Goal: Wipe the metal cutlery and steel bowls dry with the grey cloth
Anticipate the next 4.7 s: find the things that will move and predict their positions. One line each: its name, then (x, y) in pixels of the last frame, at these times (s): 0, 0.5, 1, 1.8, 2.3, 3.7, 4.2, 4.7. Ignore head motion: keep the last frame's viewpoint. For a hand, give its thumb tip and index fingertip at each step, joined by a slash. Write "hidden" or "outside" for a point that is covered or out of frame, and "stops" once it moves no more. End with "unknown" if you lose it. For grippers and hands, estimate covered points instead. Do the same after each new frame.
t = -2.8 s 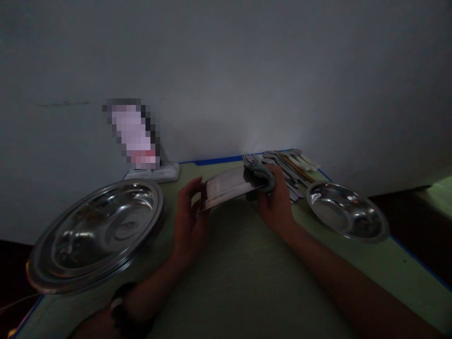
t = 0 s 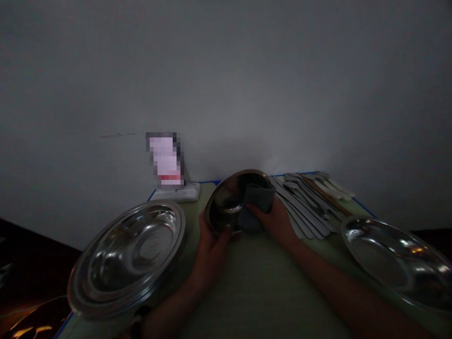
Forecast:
small steel bowl: (237, 202) (237, 198) (248, 183) (243, 184) (247, 193) (239, 203) (237, 202) (242, 200)
grey cloth: (257, 203) (259, 202) (265, 197) (260, 201) (274, 191) (270, 196) stops
left hand: (231, 224)/(215, 205) (235, 226)/(219, 207) (235, 229)/(211, 199) (239, 237)/(222, 202) (232, 233)/(223, 201) (235, 234)/(222, 204) (230, 233)/(223, 210) (233, 239)/(231, 209)
right hand: (249, 203)/(254, 197) (259, 196)/(254, 192) (264, 192)/(261, 186) (252, 200)/(261, 190) (268, 194)/(271, 183) (263, 205)/(267, 191) (256, 204)/(264, 193) (259, 199)/(260, 191)

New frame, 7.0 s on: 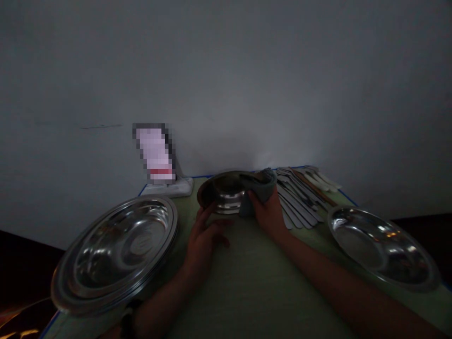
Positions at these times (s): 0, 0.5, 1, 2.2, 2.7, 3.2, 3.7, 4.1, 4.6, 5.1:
small steel bowl: (233, 193) (227, 192) (231, 188) (235, 193) (230, 188) (231, 195) (227, 190) (231, 192) (226, 185) (236, 191)
left hand: (222, 225)/(219, 203) (223, 226)/(215, 203) (225, 229)/(226, 206) (226, 221)/(219, 200) (227, 232)/(226, 208) (226, 226)/(216, 201) (230, 231)/(226, 205) (226, 225)/(215, 200) (229, 234)/(226, 205) (223, 226)/(219, 201)
right hand: (250, 192)/(257, 180) (248, 194)/(251, 183) (244, 194)/(243, 194) (253, 189)/(254, 179) (245, 194)/(252, 183) (249, 192)/(250, 183) (246, 194)/(248, 184) (254, 191)/(254, 180) (247, 195)/(250, 181) (259, 191)/(259, 181)

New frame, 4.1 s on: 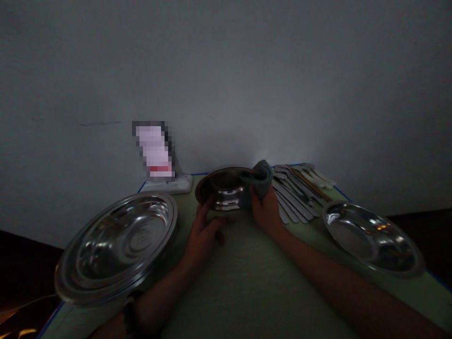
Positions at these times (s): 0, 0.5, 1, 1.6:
small steel bowl: (230, 188) (224, 181) (234, 187) (225, 179)
left hand: (225, 219)/(214, 196) (227, 228)/(224, 201) (222, 220)/(218, 197) (221, 226)/(220, 201)

